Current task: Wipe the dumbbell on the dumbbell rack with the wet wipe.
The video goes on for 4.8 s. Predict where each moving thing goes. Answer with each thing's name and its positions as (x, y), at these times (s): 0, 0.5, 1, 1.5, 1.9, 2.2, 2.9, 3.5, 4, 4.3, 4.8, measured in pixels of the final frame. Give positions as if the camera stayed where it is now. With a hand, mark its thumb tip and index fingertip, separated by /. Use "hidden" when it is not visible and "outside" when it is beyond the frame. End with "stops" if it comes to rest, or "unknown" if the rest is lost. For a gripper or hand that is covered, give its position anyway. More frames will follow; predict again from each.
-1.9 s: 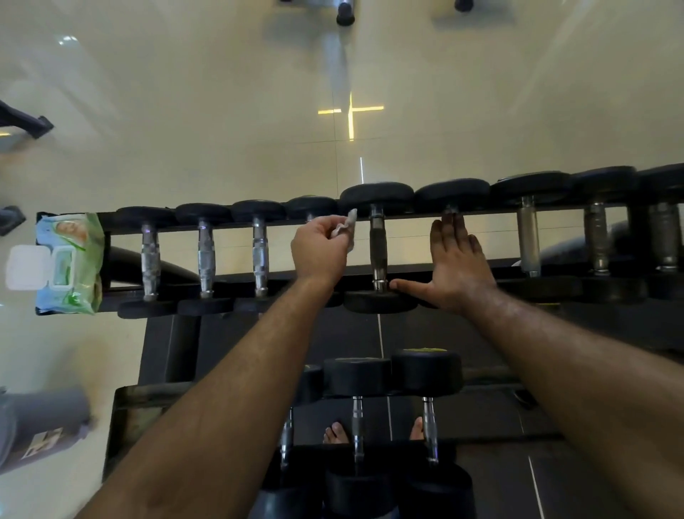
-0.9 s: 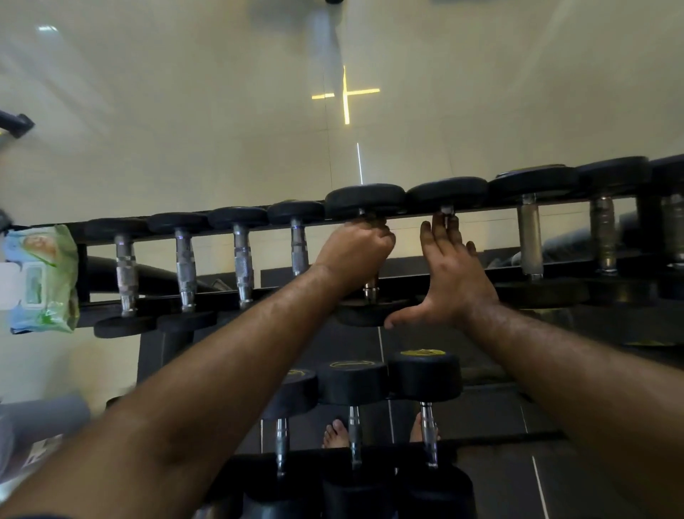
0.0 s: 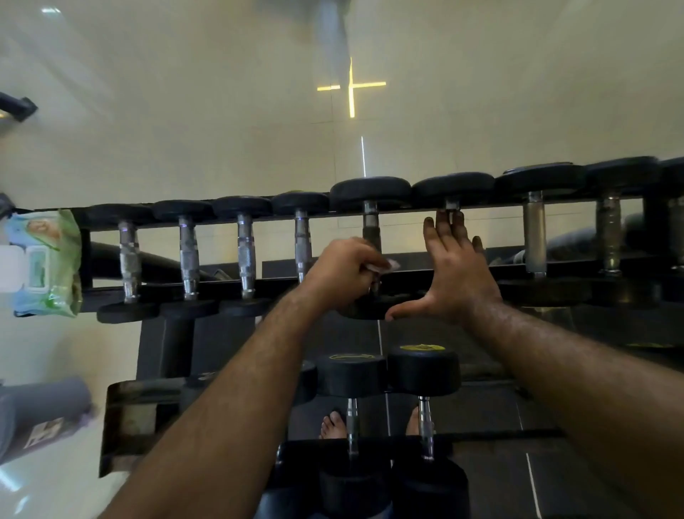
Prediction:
white wet wipe: (385, 266) (358, 268) (365, 247) (292, 222) (259, 231) (287, 218) (359, 210) (382, 257) (388, 242) (387, 290) (374, 288)
left hand: (375, 265)/(387, 260) (350, 266)/(362, 263) (370, 240)/(370, 232) (287, 222)/(292, 216) (254, 235)/(253, 229) (282, 216)/(279, 213) (347, 218)/(353, 207) (364, 260)/(376, 248) (370, 247)/(383, 238) (380, 286)/(392, 282) (354, 292)/(366, 291)
right hand: (381, 315)/(428, 218) (382, 316)/(428, 219) (386, 311)/(427, 219) (344, 315)/(350, 297) (354, 309)/(350, 301) (358, 321)/(347, 291) (386, 309)/(448, 208) stops

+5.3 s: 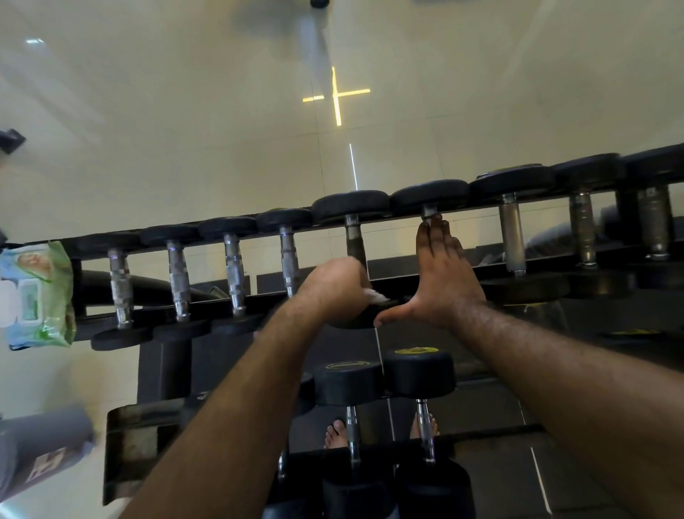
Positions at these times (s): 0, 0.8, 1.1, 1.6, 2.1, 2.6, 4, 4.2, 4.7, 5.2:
white wet wipe: (376, 296) (371, 271) (372, 231) (363, 253) (396, 239) (454, 222) (455, 252) (460, 270) (481, 287) (441, 289)
left hand: (369, 292)/(364, 294) (350, 273)/(368, 260) (354, 243)/(361, 233) (351, 262)/(358, 259) (385, 239)/(392, 241) (471, 204)/(456, 228) (444, 259)/(454, 242) (454, 270)/(452, 264) (482, 289)/(482, 287) (429, 291)/(434, 294)
right hand: (369, 318)/(425, 218) (369, 317)/(424, 216) (368, 318)/(422, 219) (370, 318)/(425, 219) (443, 271)/(476, 213) (491, 298)/(512, 207) (479, 297)/(510, 204) stops

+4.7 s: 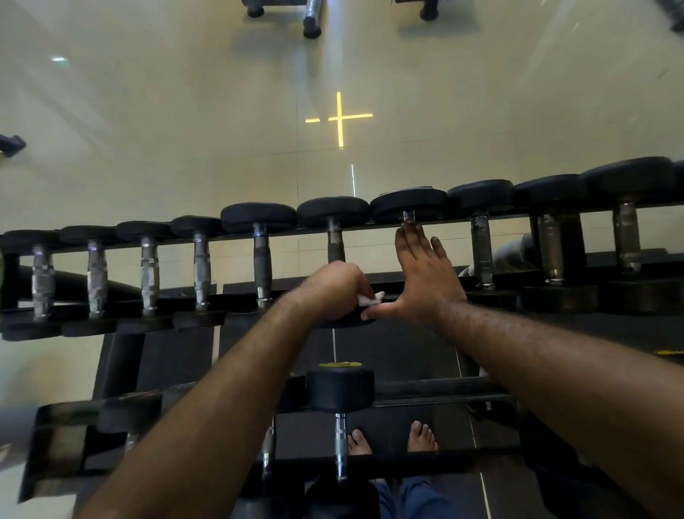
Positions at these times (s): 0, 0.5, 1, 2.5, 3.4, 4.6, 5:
white wet wipe: (371, 300) (333, 299) (343, 235) (279, 314) (282, 316) (247, 301) (271, 280)
left hand: (370, 302)/(373, 300) (320, 301)/(328, 304) (333, 235)/(333, 243) (271, 278)/(272, 262) (255, 295)/(275, 284) (230, 301)/(228, 291) (253, 276)/(252, 267)
right hand: (357, 309)/(402, 222) (357, 309)/(401, 221) (357, 309)/(401, 223) (295, 306)/(300, 266) (282, 304)/(283, 282) (314, 326)/(318, 311) (325, 324)/(341, 268)

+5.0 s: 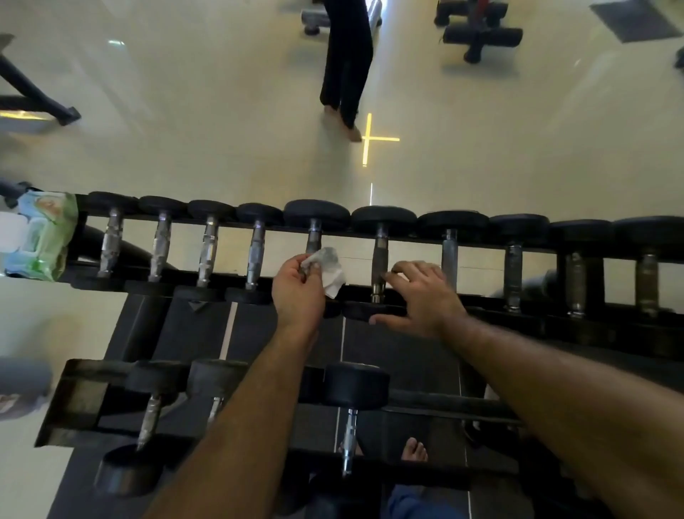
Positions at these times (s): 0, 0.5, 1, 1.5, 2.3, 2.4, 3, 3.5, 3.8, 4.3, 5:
white wet wipe: (327, 270) (389, 233) (396, 269) (394, 233) (392, 298) (374, 294) (392, 239) (392, 239) (373, 251) (341, 271) (291, 270)
left hand: (313, 264)/(311, 256) (384, 243)/(389, 237) (396, 267)/(399, 268) (384, 237)/(390, 228) (383, 297)/(395, 303) (366, 289)/(379, 294) (388, 243)/(389, 242) (388, 243)/(391, 238) (383, 273)/(391, 274) (333, 280)/(344, 257) (291, 264)/(290, 261)
right hand: (369, 316)/(385, 271) (397, 308)/(443, 238) (398, 313)/(442, 239) (397, 313)/(442, 240) (397, 312)/(443, 239) (397, 314)/(443, 239) (397, 313)/(443, 240) (397, 313)/(444, 238) (398, 312)/(444, 239) (364, 341)/(372, 280) (352, 311)/(350, 311)

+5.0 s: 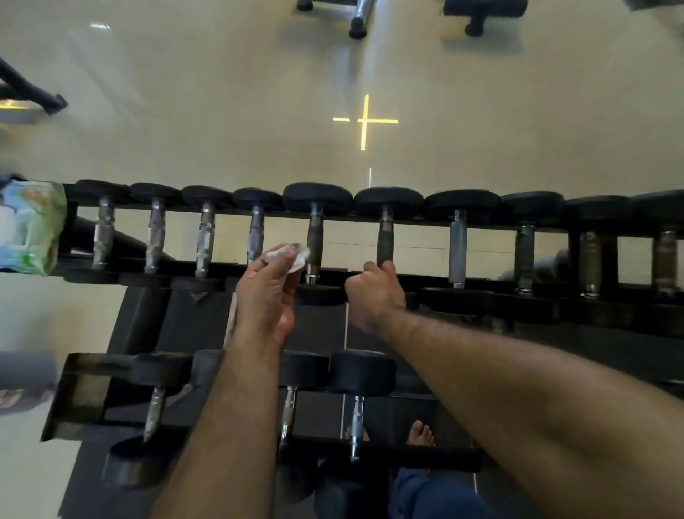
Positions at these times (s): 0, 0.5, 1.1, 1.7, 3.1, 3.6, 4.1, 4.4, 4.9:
white wet wipe: (293, 257) (332, 260) (397, 229) (402, 222) (389, 231) (396, 241) (402, 251) (399, 282) (404, 283)
left hand: (292, 251)/(292, 248) (331, 250)/(328, 243) (395, 229)/(399, 230) (378, 229)/(387, 221) (391, 236)/(389, 236) (365, 278)/(376, 281) (390, 257)/(405, 249) (396, 275)/(408, 274) (402, 281)/(410, 283)
right hand: (357, 298)/(355, 298) (366, 311)/(380, 273) (405, 304)/(448, 222) (404, 308)/(443, 224) stops

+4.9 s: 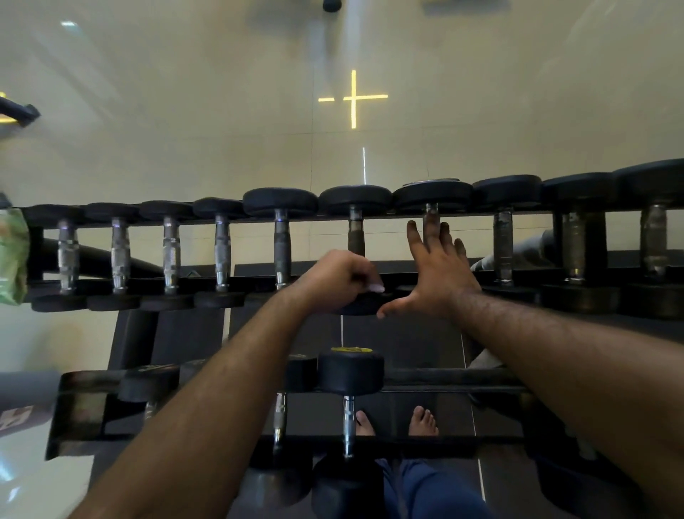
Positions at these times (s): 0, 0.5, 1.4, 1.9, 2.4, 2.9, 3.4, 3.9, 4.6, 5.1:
white wet wipe: (374, 287) (386, 273) (595, 355) (614, 334) (462, 281) (415, 248) (444, 218) (440, 246) (432, 217) (456, 270)
left hand: (372, 284)/(381, 286) (378, 261)/(383, 259) (596, 331)/(569, 284) (612, 330)/(591, 274) (463, 272)/(455, 264) (410, 256)/(414, 239) (427, 216)/(432, 212) (425, 234)/(430, 228) (418, 222)/(425, 208) (449, 275)/(466, 256)
right hand: (374, 313)/(412, 220) (399, 275)/(394, 275) (646, 359)/(633, 338) (632, 330)/(623, 286) (512, 279)/(525, 242) (458, 267)/(515, 222) (450, 298)/(504, 226) (450, 297)/(504, 225) (452, 296)/(494, 227) (450, 297)/(494, 226)

